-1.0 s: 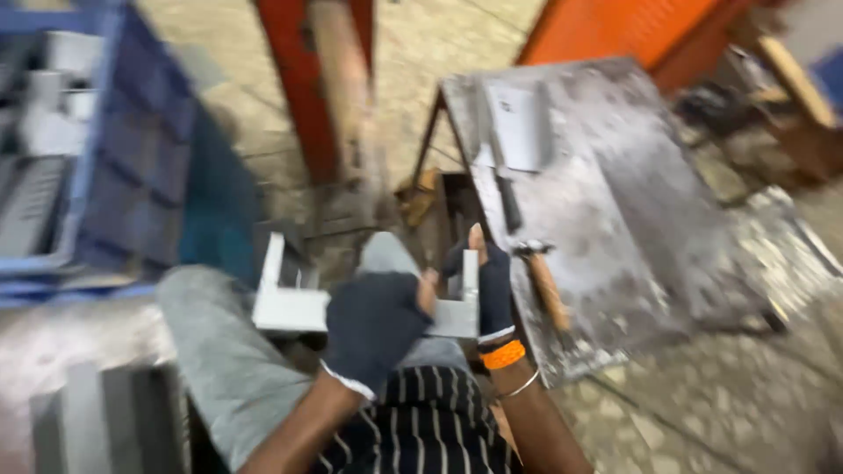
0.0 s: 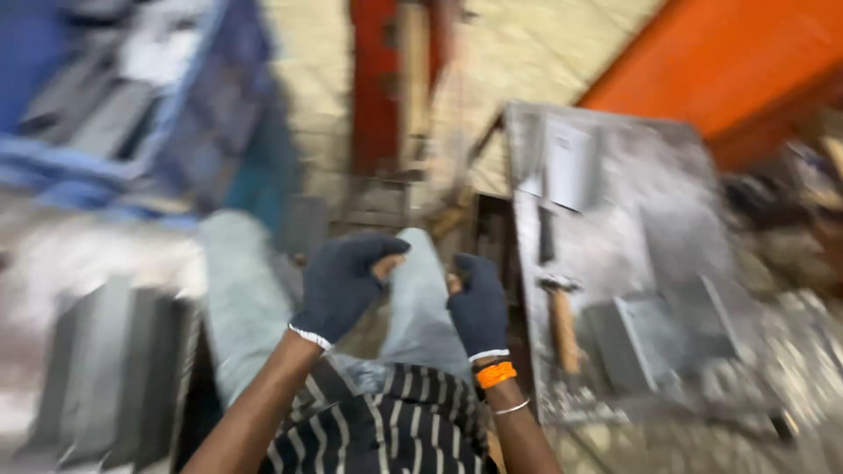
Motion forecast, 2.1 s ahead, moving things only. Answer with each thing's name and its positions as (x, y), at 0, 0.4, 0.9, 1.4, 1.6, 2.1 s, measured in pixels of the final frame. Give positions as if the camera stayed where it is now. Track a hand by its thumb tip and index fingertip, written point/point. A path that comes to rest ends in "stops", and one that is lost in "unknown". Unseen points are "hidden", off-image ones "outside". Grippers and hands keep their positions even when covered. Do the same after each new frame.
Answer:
large grey bent sheet-metal panel: (112, 371) (55, 354) outside (212, 87) (218, 16) (638, 142)
small grey vented metal plate: (112, 121) (112, 121) (112, 121) (151, 95) (125, 26) (307, 180)
left hand: (396, 263)/(400, 254) (101, 355)/(72, 344) outside (154, 118)/(146, 111) (127, 74)/(106, 69) (285, 184)/(329, 173)
right hand: (456, 279)/(464, 260) (173, 289)/(158, 263) (142, 223)/(157, 186) (282, 167)/(314, 152) (306, 135)/(351, 113) (631, 191)/(630, 163)

